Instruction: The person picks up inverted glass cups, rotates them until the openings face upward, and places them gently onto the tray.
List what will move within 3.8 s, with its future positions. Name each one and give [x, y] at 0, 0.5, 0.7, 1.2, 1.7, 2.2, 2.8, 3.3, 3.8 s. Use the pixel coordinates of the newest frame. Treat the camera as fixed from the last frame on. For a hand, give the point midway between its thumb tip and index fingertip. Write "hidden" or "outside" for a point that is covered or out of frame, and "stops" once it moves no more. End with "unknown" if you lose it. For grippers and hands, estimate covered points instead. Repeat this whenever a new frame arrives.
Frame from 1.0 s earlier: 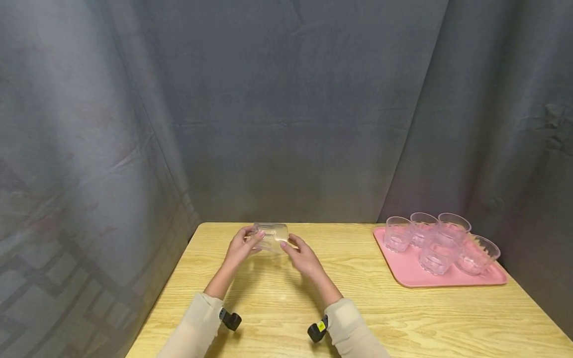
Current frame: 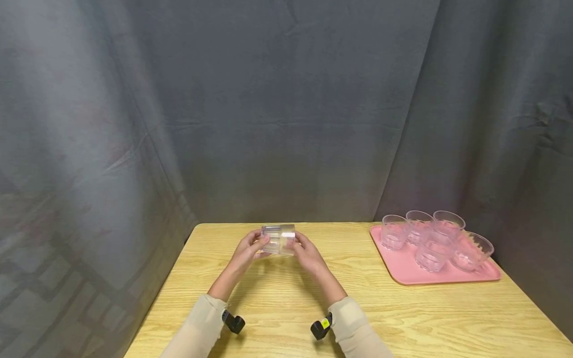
clear faceted glass cup: [278, 240] [285, 240] [290, 240] [299, 239] [310, 239] [319, 239] [331, 239] [340, 239] hidden
left hand: [269, 236] [277, 239] [281, 240] [291, 239] [303, 240] [312, 241] [324, 241] [334, 241] unknown
right hand: [292, 239] [301, 236] [305, 235] [315, 233] [327, 233] [336, 233] [348, 233] [358, 233] unknown

